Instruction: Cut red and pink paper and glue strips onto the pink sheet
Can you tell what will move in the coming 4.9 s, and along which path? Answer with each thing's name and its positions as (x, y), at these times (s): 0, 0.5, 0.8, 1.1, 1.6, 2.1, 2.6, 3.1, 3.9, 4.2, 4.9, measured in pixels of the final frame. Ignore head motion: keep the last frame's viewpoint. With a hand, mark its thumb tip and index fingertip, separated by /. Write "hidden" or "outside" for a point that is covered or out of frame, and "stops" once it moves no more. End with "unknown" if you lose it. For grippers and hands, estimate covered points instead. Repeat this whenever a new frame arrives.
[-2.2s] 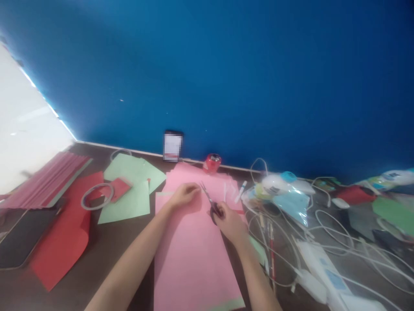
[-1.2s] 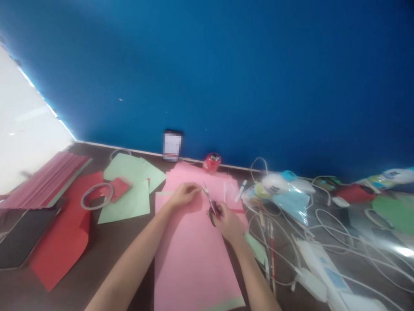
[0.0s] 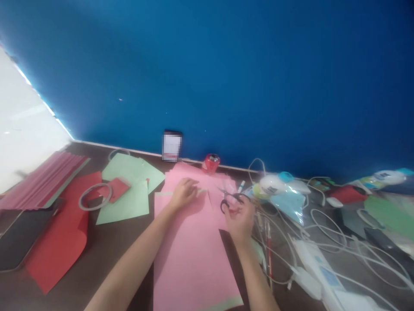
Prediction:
scissors with red and black handles: (228, 197) (214, 199) (222, 199) (228, 205) (238, 208) (230, 207) stops
pink sheet with green edge strips: (191, 246) (191, 249) (192, 249) (190, 250) (190, 250) (190, 250) (190, 250) (190, 250) (188, 254) stops
left hand: (196, 189)/(200, 184) (205, 194)/(203, 189) (196, 184)/(197, 188) (195, 186)/(196, 184) (202, 191)/(203, 189) (185, 187)/(189, 184) (180, 183)/(183, 179) (190, 188)/(191, 181) (208, 206)/(210, 207) stops
right hand: (226, 204)/(238, 195) (217, 208)/(226, 197) (223, 206)/(229, 197) (229, 207)/(231, 200) (220, 208)/(218, 202) (211, 210)/(210, 201) (211, 211)/(209, 200) (211, 212)/(208, 201) (211, 210)/(207, 208) stops

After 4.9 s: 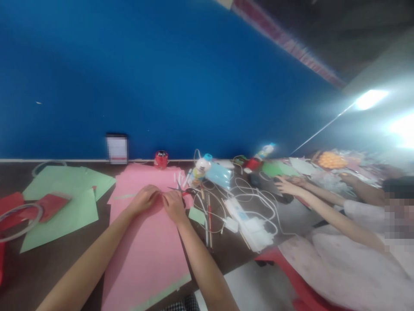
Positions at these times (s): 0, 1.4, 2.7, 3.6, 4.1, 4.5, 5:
pink sheet with green edge strips: (146, 240) (148, 238) (151, 235) (150, 234) (148, 229) (147, 229) (149, 226)
left hand: (159, 194)/(162, 196) (159, 195)/(161, 196) (163, 191)/(166, 193) (163, 190)/(166, 193) (160, 191)/(162, 192) (151, 180)/(153, 190) (155, 188)/(159, 181)

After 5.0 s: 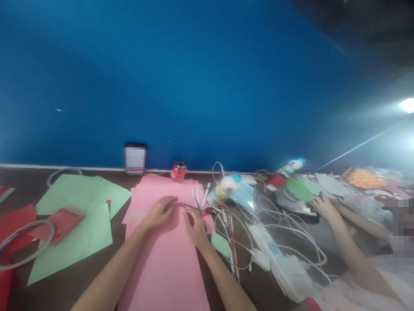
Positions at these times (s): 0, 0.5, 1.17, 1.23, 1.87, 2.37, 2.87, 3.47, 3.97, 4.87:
scissors with red and black handles: (202, 211) (202, 211) (200, 212) (200, 214) (195, 213) (188, 221) (188, 221) (187, 221) (187, 220) (191, 217)
left hand: (172, 208)/(176, 199) (179, 214)/(183, 216) (176, 205)/(175, 212) (176, 206)/(176, 213) (175, 203)/(175, 208) stops
right hand: (186, 215)/(183, 214) (187, 215)/(185, 214) (204, 220)/(204, 212) (204, 219)/(203, 215) (196, 215)/(194, 214) (187, 225)/(187, 226) (186, 223)/(188, 230) (185, 223)/(187, 228) (185, 223)/(190, 229) (189, 220)/(191, 224)

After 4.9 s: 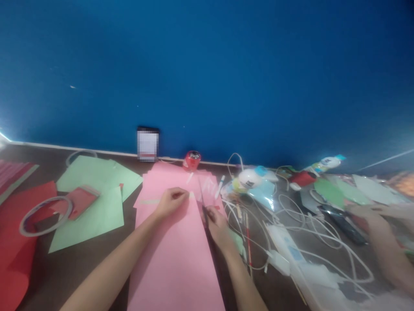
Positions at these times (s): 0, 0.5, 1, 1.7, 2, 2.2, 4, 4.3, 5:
pink sheet with green edge strips: (173, 246) (175, 255) (175, 258) (173, 252) (165, 237) (163, 237) stops
small red paper square: (32, 197) (32, 197) (32, 197) (32, 197) (32, 197) (32, 197) (24, 200) (32, 203) (119, 174)
left hand: (191, 195)/(191, 200) (162, 174)/(166, 172) (170, 207)/(174, 198) (162, 227)/(150, 205) (153, 214)/(144, 197) (143, 216)/(152, 205) (61, 196)/(61, 192) (57, 181)/(52, 183) (131, 195)/(139, 194)
right hand: (202, 211)/(203, 216) (215, 205)/(216, 205) (189, 220)/(183, 208) (192, 215)/(186, 209) (194, 217)/(189, 207) (189, 221)/(183, 209) stops

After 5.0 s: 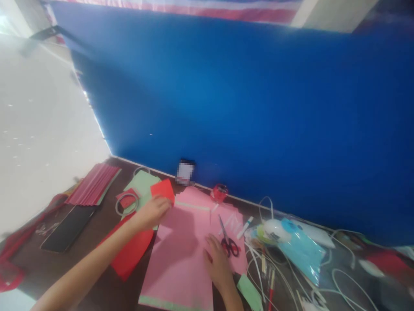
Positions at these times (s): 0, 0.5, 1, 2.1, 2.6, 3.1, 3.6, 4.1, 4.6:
small red paper square: (162, 192) (187, 231) (193, 235) (188, 222) (188, 222) (188, 222) (188, 222) (188, 229) (188, 227)
thin white stick: hidden hidden hidden (256, 253) (203, 253) (233, 267) (223, 253) hidden hidden
left hand: (167, 210)/(171, 211) (176, 252)/(183, 255) (176, 248)/(184, 245) (170, 234)/(179, 225) (201, 245)/(201, 247) (189, 242)/(194, 233) (171, 235)/(177, 235) (171, 238)/(178, 239) (172, 234)/(176, 234)
right hand: (207, 248)/(205, 236) (203, 244)/(194, 233) (202, 254)/(196, 248) (262, 263)/(255, 255) (215, 275)/(204, 263) (234, 274)/(225, 265) (220, 259)/(214, 253) (197, 248)/(194, 246) (198, 242)/(198, 245)

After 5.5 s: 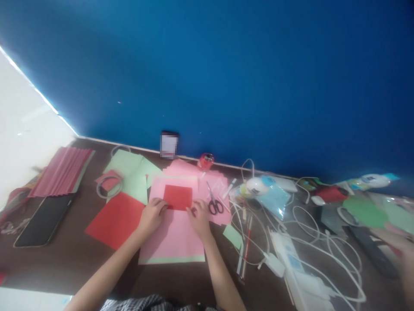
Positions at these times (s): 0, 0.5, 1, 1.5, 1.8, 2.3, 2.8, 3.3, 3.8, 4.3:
left hand: (163, 207)/(169, 206) (168, 225)/(174, 211) (172, 228)/(178, 212) (173, 226)/(174, 209) (170, 223)/(173, 209) (164, 215)/(170, 212) (167, 207)/(166, 208) (168, 205)/(163, 206) (170, 223)/(177, 213) (170, 226)/(178, 214)
right hand: (189, 208)/(190, 212) (190, 207)/(190, 211) (178, 223)/(171, 210) (180, 224)/(178, 209) (191, 224)/(188, 211) (180, 215)/(180, 216) (184, 211)/(186, 215) (186, 209)/(187, 215) (187, 209)/(187, 215) (180, 227)/(172, 212)

